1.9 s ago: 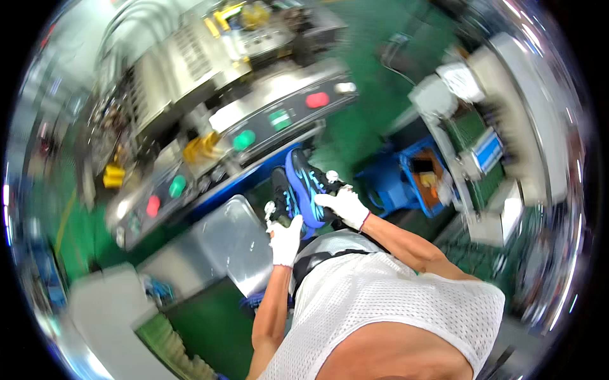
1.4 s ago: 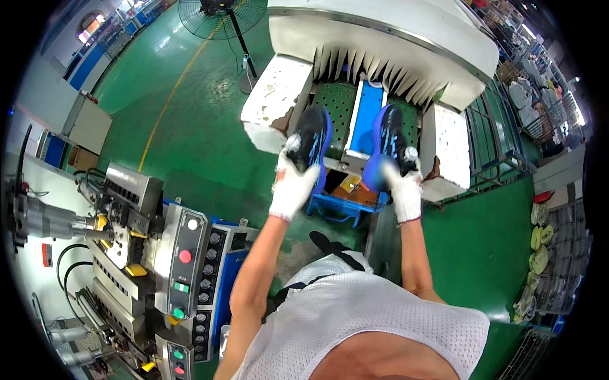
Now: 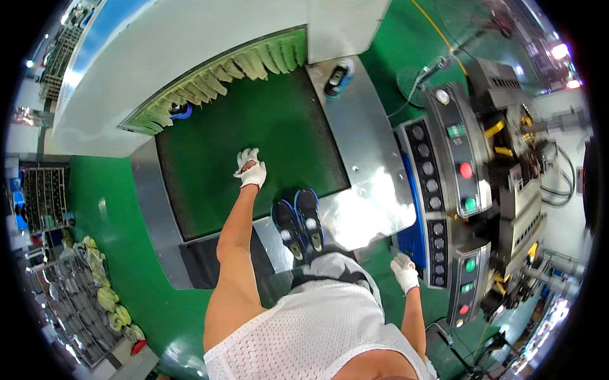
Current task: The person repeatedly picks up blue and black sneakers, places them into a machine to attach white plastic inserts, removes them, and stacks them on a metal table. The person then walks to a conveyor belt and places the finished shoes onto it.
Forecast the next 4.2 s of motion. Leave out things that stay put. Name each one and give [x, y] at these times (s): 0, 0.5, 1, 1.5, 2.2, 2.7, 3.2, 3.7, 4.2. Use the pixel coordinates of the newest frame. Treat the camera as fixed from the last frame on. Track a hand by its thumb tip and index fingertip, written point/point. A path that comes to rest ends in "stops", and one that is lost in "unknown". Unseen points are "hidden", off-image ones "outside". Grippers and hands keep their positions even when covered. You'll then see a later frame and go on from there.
black and blue sneaker: [181, 111] [165, 125] [195, 126] [363, 178] [512, 265] [502, 252] [529, 212] [492, 131] [502, 128]
black and blue sneaker: hidden hidden hidden hidden [526, 147] [501, 125] [518, 123] [362, 184] [333, 206]
left hand: [258, 164]/[253, 151] [170, 122]/[165, 120] [192, 137]/[191, 132] [360, 199]/[365, 192] [502, 154]/[509, 142] [494, 130]/[497, 114] [514, 122]/[514, 103] [354, 193]/[344, 180] [335, 218]/[320, 210]
right hand: [393, 264]/[399, 255] [401, 270]/[405, 268] [385, 249]/[391, 243] [357, 210]/[363, 185] [484, 274]/[480, 264] [478, 271]/[474, 263] [509, 224]/[506, 216] [493, 127]/[494, 129] [496, 114]/[495, 116]

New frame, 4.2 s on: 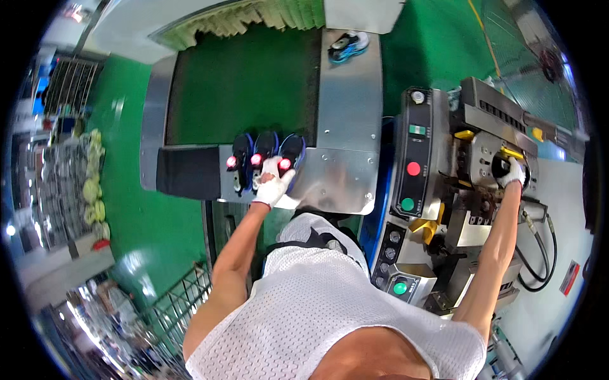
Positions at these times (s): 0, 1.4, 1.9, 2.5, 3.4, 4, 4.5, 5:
black and blue sneaker: [289, 160] [298, 171] stops
black and blue sneaker: hidden hidden hidden [271, 81] [391, 318] [383, 377] [425, 353] [462, 296]
black and blue sneaker: hidden hidden hidden hidden [459, 348] [458, 294] [456, 318] [332, 203]
left hand: [287, 173]/[277, 159] [232, 32]/[229, 28] [259, 29]/[253, 23] [270, 108]/[262, 81] [399, 287]/[435, 277] [456, 297]/[471, 284] [454, 310]/[470, 295] [326, 201]/[329, 180]
right hand: [507, 153]/[506, 156] [353, 265]/[374, 264] [338, 231]/[356, 230] [332, 219]/[351, 214] [385, 301]/[384, 271] [359, 376]/[375, 360] [410, 345]/[412, 340] [463, 290]/[457, 296]

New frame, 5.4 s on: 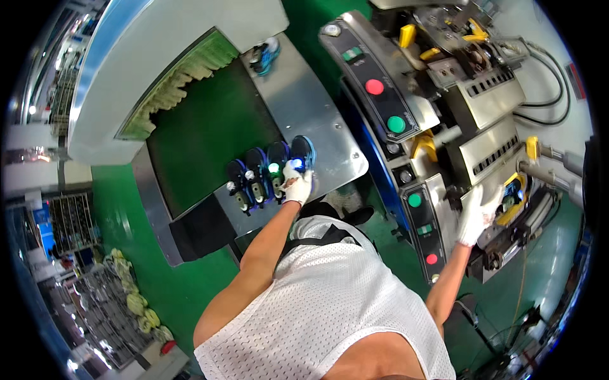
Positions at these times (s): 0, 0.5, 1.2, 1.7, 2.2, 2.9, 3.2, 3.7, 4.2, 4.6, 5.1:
black and blue sneaker: [278, 168] [283, 165] [334, 182] [380, 346] outside hidden hidden hidden hidden hidden hidden
black and blue sneaker: [302, 161] [307, 165] [352, 202] [359, 357] outside outside stops
black and blue sneaker: hidden hidden hidden hidden hidden hidden hidden hidden hidden [228, 90] [285, 134]
left hand: [309, 171]/[291, 162] [297, 182]/[278, 165] [326, 198]/[322, 176] [365, 331]/[389, 327] outside [278, 127]/[274, 126] [240, 131]/[237, 124] [202, 80]/[197, 74] [195, 81]/[190, 79] [228, 98]/[221, 94] [256, 105]/[269, 103]
right hand: [475, 187]/[497, 185] [331, 192]/[350, 168] [343, 218]/[351, 216] [345, 351]/[344, 346] outside [375, 269]/[386, 261] [365, 225]/[375, 217] [295, 142]/[300, 125] [281, 124]/[283, 105] [276, 125]/[285, 109] [307, 140]/[296, 141]

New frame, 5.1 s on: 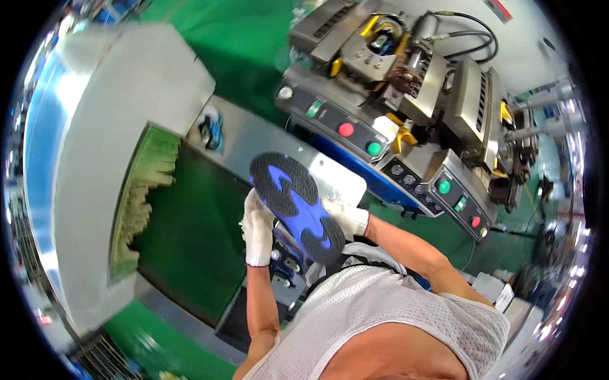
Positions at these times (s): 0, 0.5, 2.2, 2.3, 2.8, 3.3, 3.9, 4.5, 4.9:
black and blue sneaker: [288, 256] [288, 256] [288, 256] [288, 256] [276, 245] [276, 233] [382, 230] [482, 302] [483, 306]
black and blue sneaker: [383, 40] [383, 40] [290, 229] [290, 231] [293, 235] [291, 229] [422, 265] [466, 367] [462, 358]
black and blue sneaker: [297, 208] [421, 151] [384, 40] [382, 35] [383, 36] hidden hidden hidden hidden
left hand: [256, 199]/[259, 187] [419, 65]/[398, 47] [303, 236]/[286, 240] [304, 233]/[290, 238] [296, 254]/[275, 254] [294, 247]/[270, 243] [377, 256]/[368, 229] [477, 309]/[488, 295] [484, 309]/[493, 299]
right hand: [321, 202]/[304, 206] [447, 174]/[422, 144] [370, 31]/[373, 32] [370, 22]/[372, 26] [362, 158]/[358, 136] [297, 241]/[304, 220] [408, 269]/[411, 259] [454, 362]/[450, 371] [459, 349]/[453, 357]

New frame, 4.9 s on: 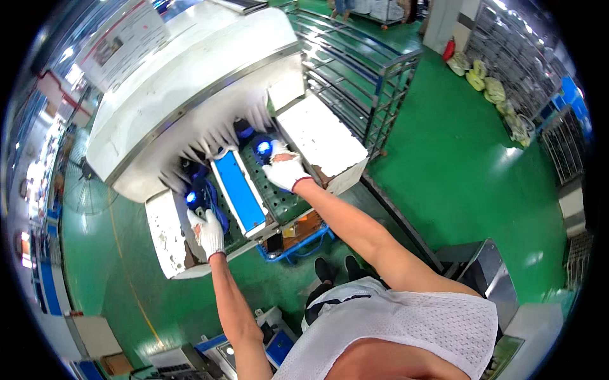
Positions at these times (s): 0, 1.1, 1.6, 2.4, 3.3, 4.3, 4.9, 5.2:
black and blue sneaker: [266, 152] [262, 165] [262, 165] hidden hidden hidden hidden hidden
left hand: [207, 211]/[187, 209] [337, 169]/[336, 152] [338, 167]/[340, 157] [320, 153]/[304, 158] [376, 95]/[368, 100] [340, 56]/[338, 63] [311, 25]/[306, 29] [301, 25]/[299, 30]
right hand: [264, 168]/[274, 150] [394, 280]/[392, 281] [422, 224]/[424, 225] [446, 160]/[445, 163] [433, 129]/[432, 131] [383, 61]/[385, 63] [350, 40]/[351, 41] [325, 22]/[326, 23]

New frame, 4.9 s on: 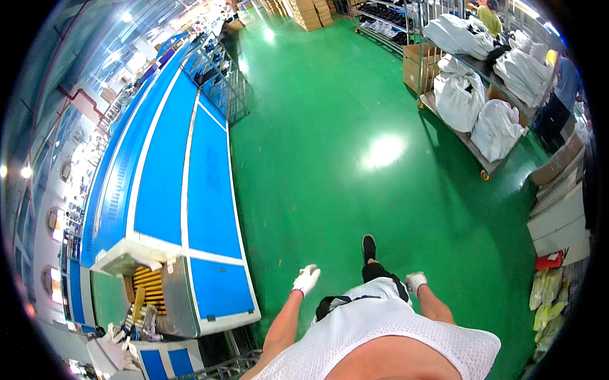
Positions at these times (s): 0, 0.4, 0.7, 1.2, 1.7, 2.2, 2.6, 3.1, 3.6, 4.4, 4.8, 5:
left hand: [317, 274]/[312, 269] [308, 248]/[304, 251] [300, 199]/[299, 205] [282, 118]/[280, 122] [278, 109]/[277, 116] [257, 71]/[256, 76] [256, 73]/[255, 77] [255, 60]/[255, 64] [252, 46]/[252, 50] [244, 43]/[244, 46] [238, 38]/[238, 41] [235, 39]/[235, 42]
right hand: [407, 287]/[408, 286] [390, 198]/[392, 197] [388, 184]/[392, 185] [357, 143]/[360, 144] [323, 73]/[327, 76] [320, 83]/[321, 84] [303, 59]/[303, 60] [288, 43]/[290, 43] [290, 48]/[291, 48] [269, 33]/[269, 33] [266, 37]/[269, 38] [260, 37]/[262, 37]

